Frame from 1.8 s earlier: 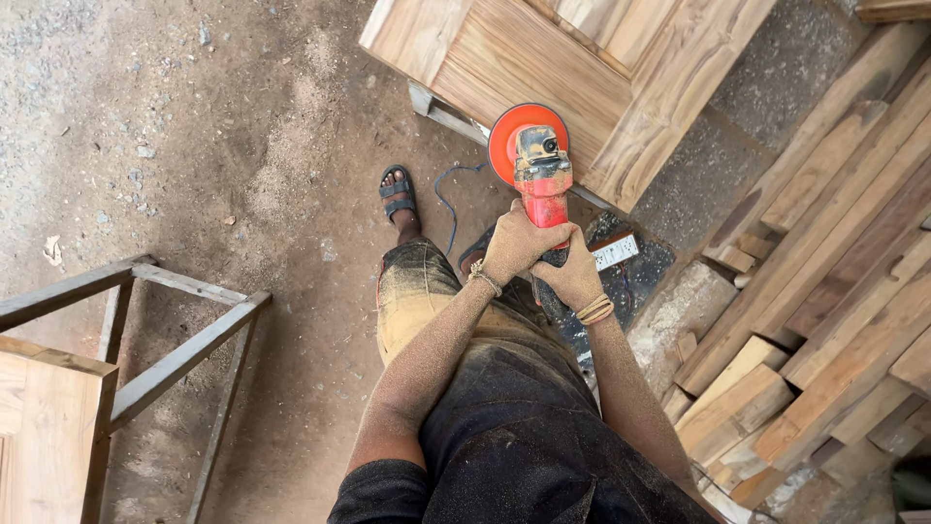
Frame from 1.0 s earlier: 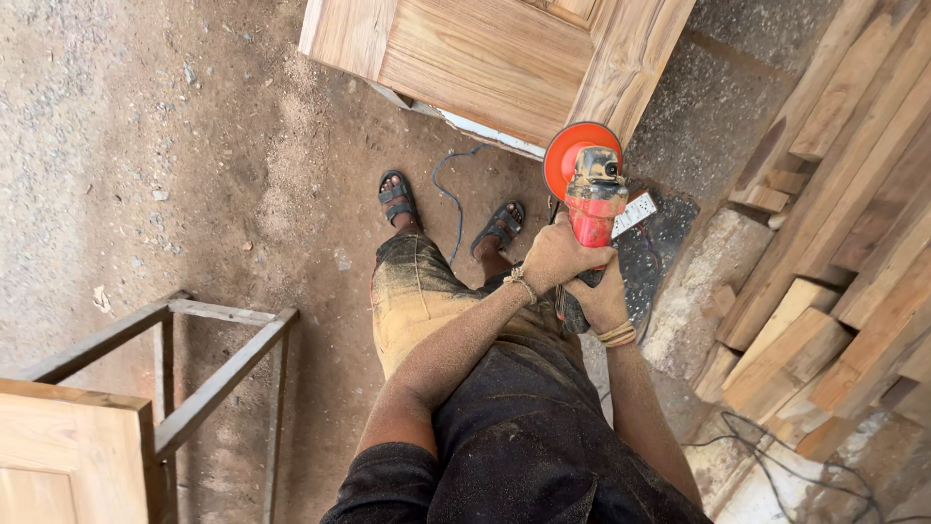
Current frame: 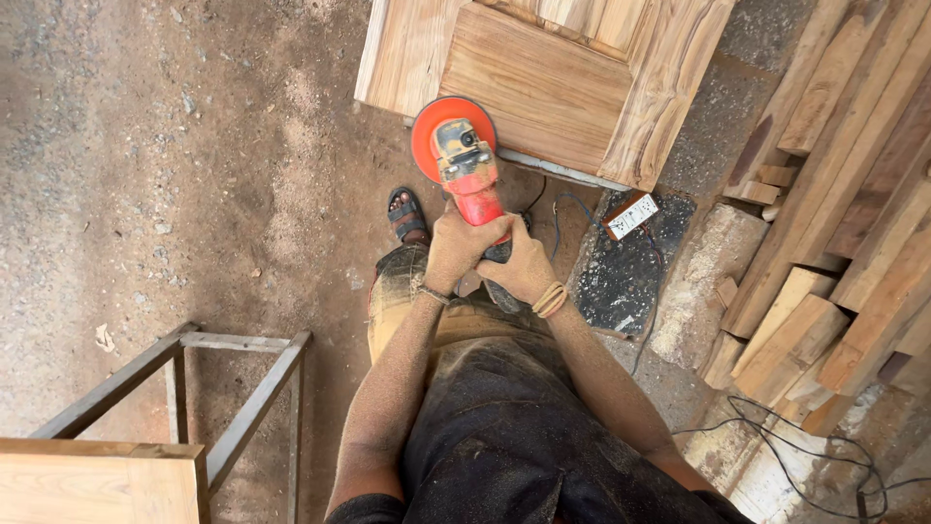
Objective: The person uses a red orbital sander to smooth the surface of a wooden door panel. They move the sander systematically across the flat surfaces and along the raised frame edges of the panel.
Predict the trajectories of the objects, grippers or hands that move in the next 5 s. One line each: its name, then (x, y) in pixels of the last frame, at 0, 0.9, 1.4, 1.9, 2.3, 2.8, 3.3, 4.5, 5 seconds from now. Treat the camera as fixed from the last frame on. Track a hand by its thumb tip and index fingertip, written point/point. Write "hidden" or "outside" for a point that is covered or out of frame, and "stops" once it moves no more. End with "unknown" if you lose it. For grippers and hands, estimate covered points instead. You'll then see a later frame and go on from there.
red electric disc sander: (470, 176) (640, 228) (551, 141) (502, 74) (604, 114) (673, 150) (449, 97) (724, 202) (606, 150)
left hand: (508, 219)/(472, 201) (666, 276)/(619, 250) (587, 185)/(541, 171) (544, 108)/(514, 104) (643, 163)/(602, 150) (694, 201)/(647, 179) (495, 131)/(460, 129) (744, 264)/(694, 227) (645, 205)/(591, 176)
right hand: (473, 264)/(499, 220) (614, 298)/(640, 268) (549, 227)/(567, 186) (515, 165)/(537, 112) (596, 200)/(620, 162) (642, 226)/(664, 195) (476, 184)/(489, 132) (666, 283)/(702, 254) (598, 253)/(623, 191)

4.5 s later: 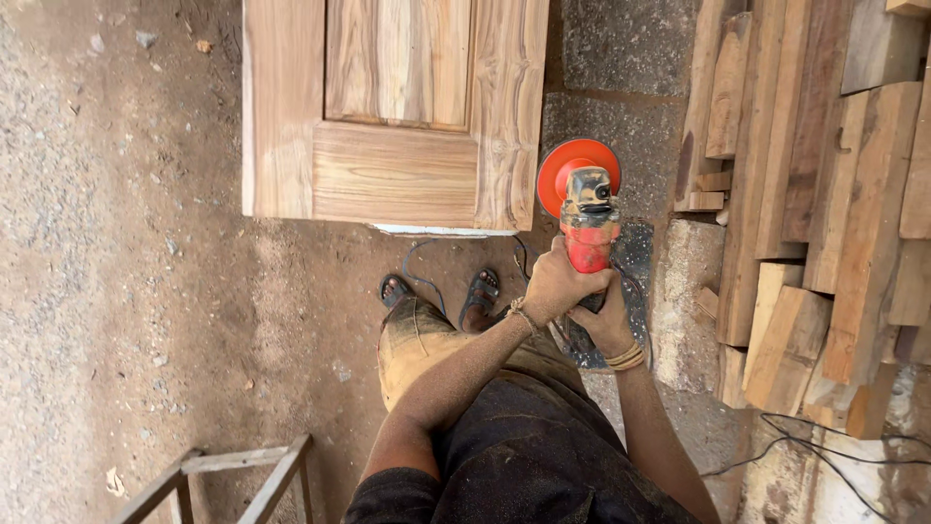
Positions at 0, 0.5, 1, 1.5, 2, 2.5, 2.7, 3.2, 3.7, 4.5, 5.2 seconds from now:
red electric disc sander: (588, 223) (454, 203) (438, 216) (439, 265) (433, 322) (523, 162) (568, 113) (535, 125) (521, 187) (532, 16) (572, 39)
left hand: (612, 275)/(568, 252) (494, 243)/(454, 228) (492, 222)/(471, 214) (491, 274)/(460, 267) (487, 319)/(457, 312) (580, 148)/(535, 159) (624, 85)/(574, 114) (578, 97)/(553, 134) (552, 152)/(533, 177) outside/(545, 31) (622, 1)/(598, 48)
right hand: (566, 308)/(592, 274) (475, 295)/(485, 235) (509, 267)/(485, 203) (510, 329)/(487, 254) (513, 369)/(470, 301) (606, 200)/(554, 144) (653, 125)/(589, 79) (632, 128)/(568, 102) (601, 173)/(536, 156) (611, 15)/outside (660, 32)/(605, 20)

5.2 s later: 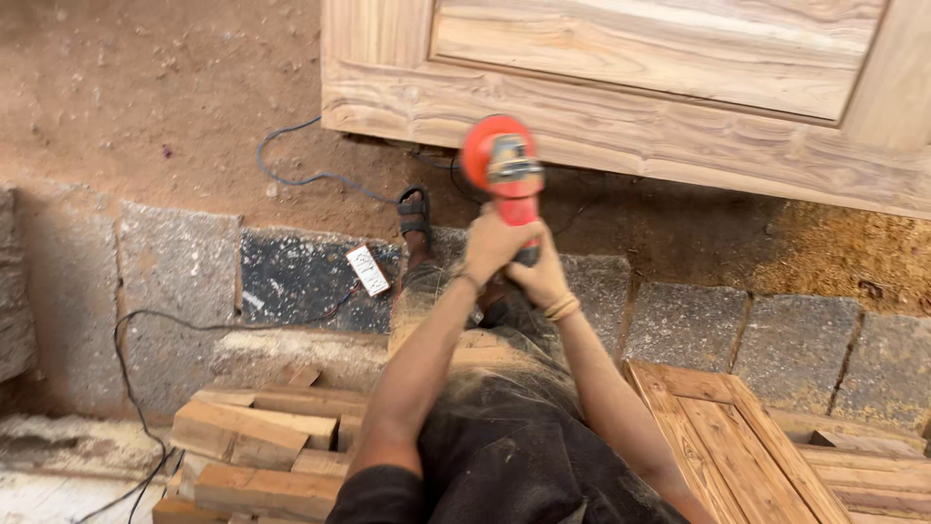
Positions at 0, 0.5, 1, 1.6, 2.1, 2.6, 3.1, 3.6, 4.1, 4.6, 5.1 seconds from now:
red electric disc sander: (511, 182) (520, 175) (520, 101) outside outside outside outside outside outside outside (886, 2)
left hand: (538, 228)/(507, 217) (548, 217)/(514, 199) (543, 154)/(511, 134) outside outside outside (788, 20)/(740, 27) outside outside outside (892, 44)/(881, 46)
right hand: (505, 263)/(526, 216) (516, 261)/(537, 206) (500, 197)/(533, 142) outside outside outside (729, 36)/(757, 14) outside outside (750, 28)/outside (895, 157)/(896, 93)

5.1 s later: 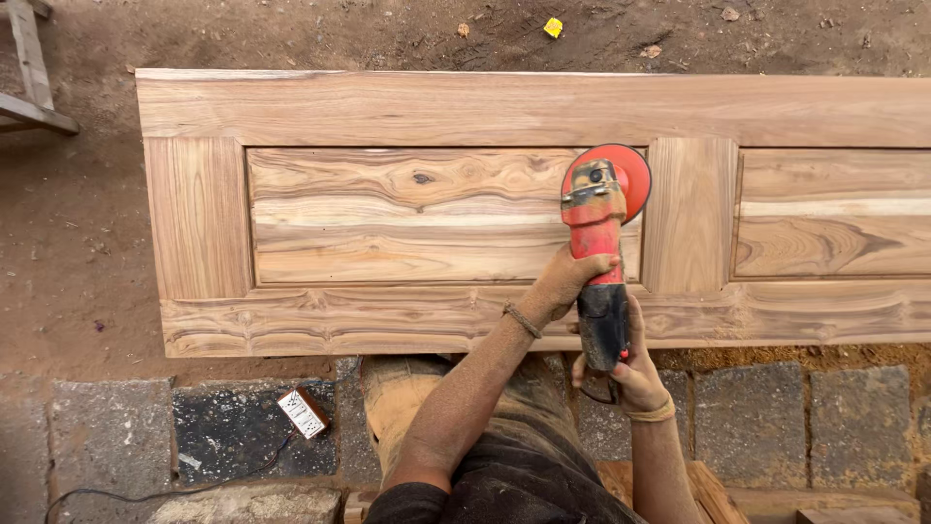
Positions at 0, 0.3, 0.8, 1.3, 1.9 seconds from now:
red electric disc sander: (596, 221) (572, 257) (527, 394) (561, 425) (663, 402)
left hand: (612, 254)/(615, 245) (582, 306)/(580, 282) (535, 468)/(516, 404) (570, 519)/(550, 447) (658, 487)/(628, 430)
right hand: (622, 368)/(629, 292) (553, 394)/(589, 335) outside/(513, 463) (517, 506)/(538, 474) (614, 458)/(633, 439)

